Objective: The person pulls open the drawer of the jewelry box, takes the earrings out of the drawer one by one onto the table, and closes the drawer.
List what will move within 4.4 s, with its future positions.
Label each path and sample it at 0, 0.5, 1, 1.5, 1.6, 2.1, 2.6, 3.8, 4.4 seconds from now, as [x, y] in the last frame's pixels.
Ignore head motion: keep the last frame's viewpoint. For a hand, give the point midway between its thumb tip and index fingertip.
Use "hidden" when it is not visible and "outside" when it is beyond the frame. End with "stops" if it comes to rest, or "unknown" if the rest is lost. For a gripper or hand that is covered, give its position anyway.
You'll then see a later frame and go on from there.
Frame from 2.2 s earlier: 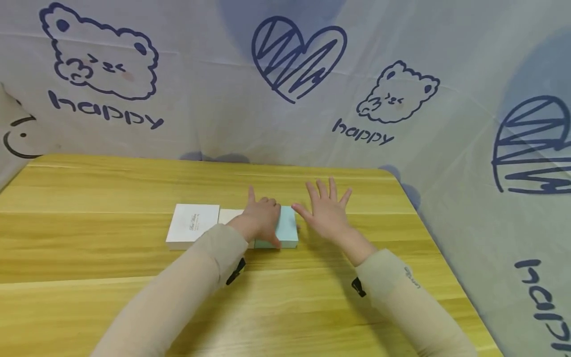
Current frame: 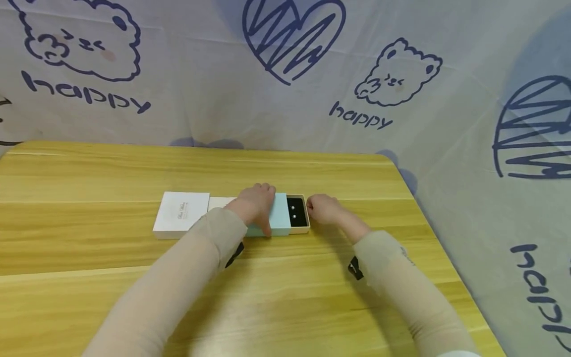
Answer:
light blue jewelry box sleeve: [269, 214] [260, 215] [257, 214] stops
pearl stud earring: [293, 207] [293, 207] [293, 207] [293, 207] [293, 207] [293, 207] [293, 207] [299, 208] [320, 196]
left hand: [271, 213] [263, 212] [261, 212] [259, 213] [260, 213] [287, 212] stops
right hand: [308, 209] [311, 210] [313, 212] [316, 213] [316, 213] [315, 213] [316, 205] [297, 205] [318, 194]

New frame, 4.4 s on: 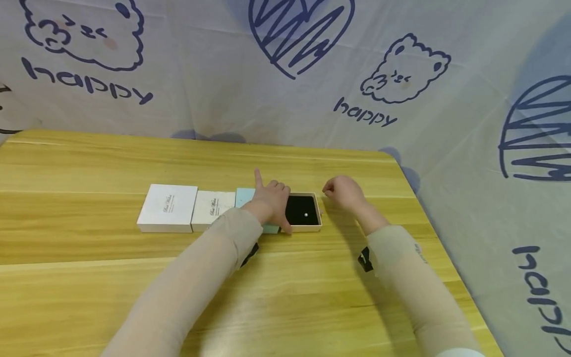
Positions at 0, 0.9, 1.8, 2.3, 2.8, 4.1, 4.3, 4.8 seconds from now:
pearl stud earring: [306, 215] [306, 215] [306, 214] [304, 213] [322, 198] [332, 206] hidden hidden
right hand: [320, 190] [324, 195] [302, 212] [304, 212] [320, 197] [328, 202] [320, 190] [303, 206]

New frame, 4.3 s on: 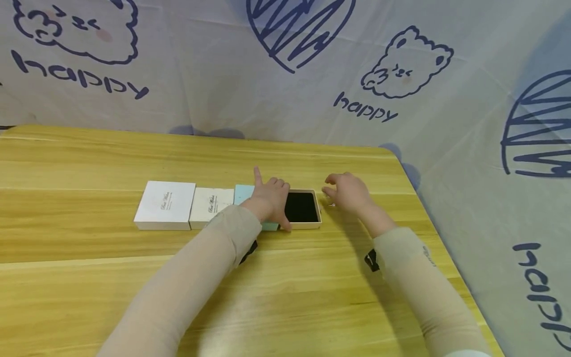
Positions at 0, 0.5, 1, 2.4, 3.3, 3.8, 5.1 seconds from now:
tan drawer with black lining: [300, 208] [299, 209] [299, 209] [298, 207] [291, 207] [286, 207] hidden
left hand: [289, 206] [288, 206] [289, 206] [257, 206] unknown
right hand: [320, 187] [302, 203] [302, 204] [303, 204] [294, 204] [287, 204] unknown

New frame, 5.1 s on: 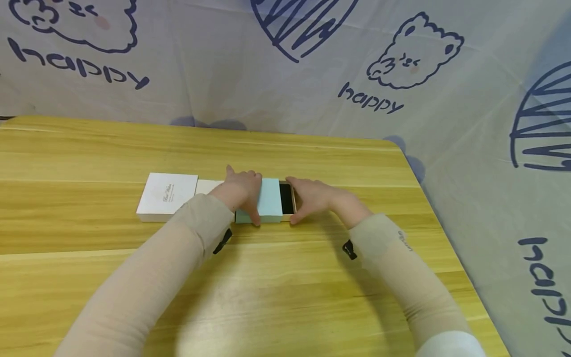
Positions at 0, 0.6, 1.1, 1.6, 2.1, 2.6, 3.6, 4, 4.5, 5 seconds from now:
light blue jewelry box sleeve: [260, 199] [260, 200] [260, 200] [263, 200] [274, 189] [275, 179] [278, 172] stops
cream jewelry box sleeve: [213, 197] [213, 197] [213, 197] [213, 197] [213, 197] [213, 197] [213, 197] [218, 203] [225, 207] [236, 210]
left hand: [259, 200] [260, 199] [260, 199] [257, 198] [261, 190] [257, 179] [252, 182] [224, 200] [231, 203] [242, 206]

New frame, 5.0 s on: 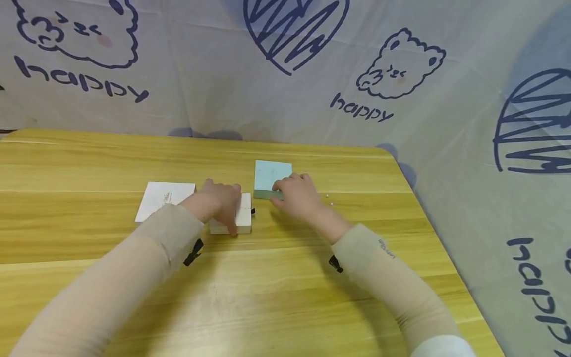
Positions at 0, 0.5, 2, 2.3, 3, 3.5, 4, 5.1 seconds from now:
cream drawer with black lining: hidden hidden [257, 213] [259, 213] [264, 213] [266, 213] [269, 212] [272, 212]
right hand: [271, 195] [262, 205] [263, 209] [266, 209] [277, 209] [280, 209] [287, 209] [293, 209]

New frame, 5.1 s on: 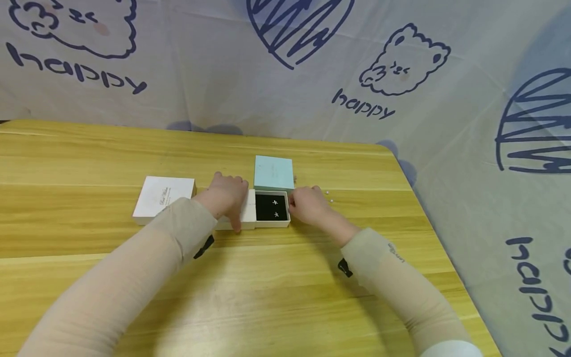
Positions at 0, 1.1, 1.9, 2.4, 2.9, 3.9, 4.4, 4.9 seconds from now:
left hand: [242, 209] [236, 209] [254, 207] [265, 209] stops
right hand: [293, 206] [294, 207] [295, 208] [296, 208] [294, 197] [278, 205] stops

